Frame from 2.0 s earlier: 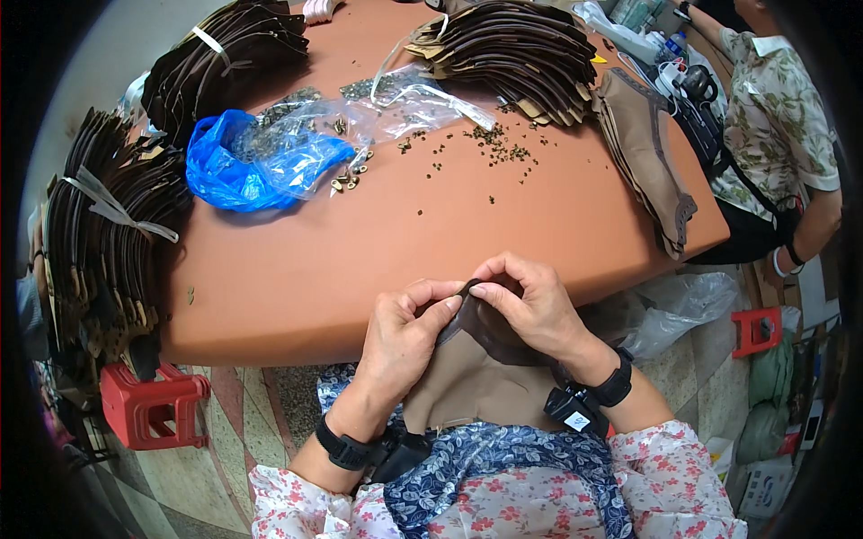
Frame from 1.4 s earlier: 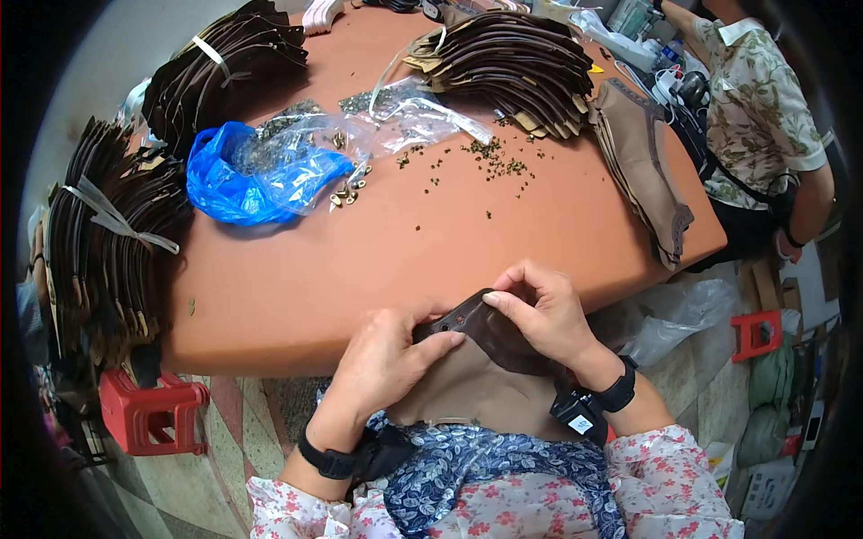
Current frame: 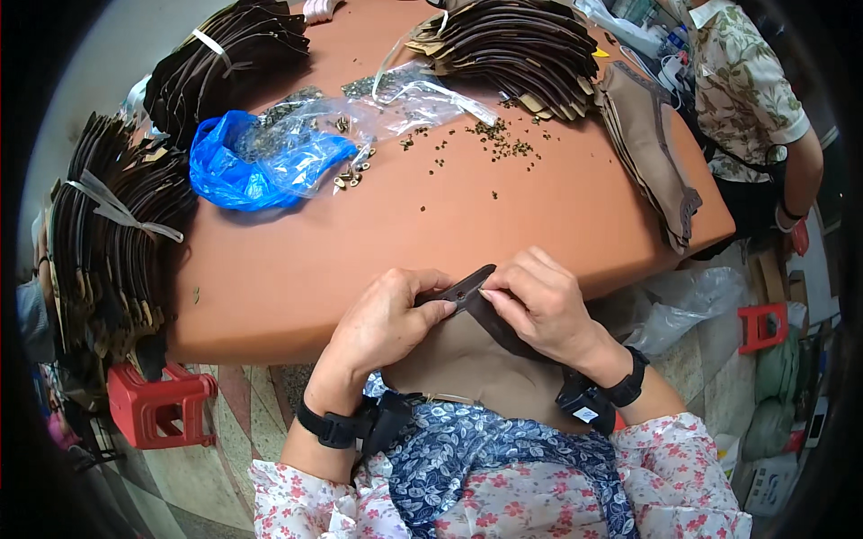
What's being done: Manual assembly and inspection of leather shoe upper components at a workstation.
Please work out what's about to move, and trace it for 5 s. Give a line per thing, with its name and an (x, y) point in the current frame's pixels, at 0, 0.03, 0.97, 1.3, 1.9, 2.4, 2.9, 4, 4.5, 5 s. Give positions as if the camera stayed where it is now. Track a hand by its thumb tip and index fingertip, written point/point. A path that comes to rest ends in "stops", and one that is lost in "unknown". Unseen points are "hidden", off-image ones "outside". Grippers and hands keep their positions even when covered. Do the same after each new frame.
left hand: (449, 309)/(453, 293) (449, 309)/(454, 292) (448, 307)/(457, 292) (447, 308)/(456, 293) (457, 307)/(462, 296) (453, 308)/(454, 297) (458, 307)/(463, 301) (455, 310)/(458, 302) (458, 314)/(468, 312) (457, 313)/(463, 297)
right hand: (493, 294)/(498, 287) (491, 294)/(497, 287) (484, 293)/(483, 278) (478, 290)/(474, 277) (483, 295)/(477, 285) (478, 295)/(477, 281) (488, 302)/(493, 292) (481, 297)/(480, 289) (490, 307)/(498, 294) (488, 297)/(497, 289)

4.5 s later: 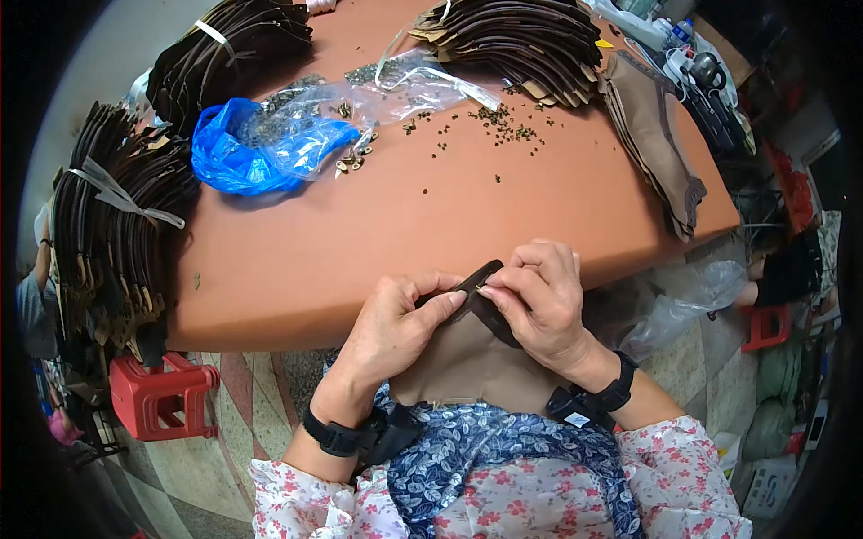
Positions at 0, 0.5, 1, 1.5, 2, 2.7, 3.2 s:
right hand: (493, 291)/(501, 277) (491, 281)/(501, 273) (480, 288)/(485, 281) (492, 293)/(498, 259) (486, 295)/(493, 285) (491, 292)/(499, 286) (491, 291)/(501, 285)

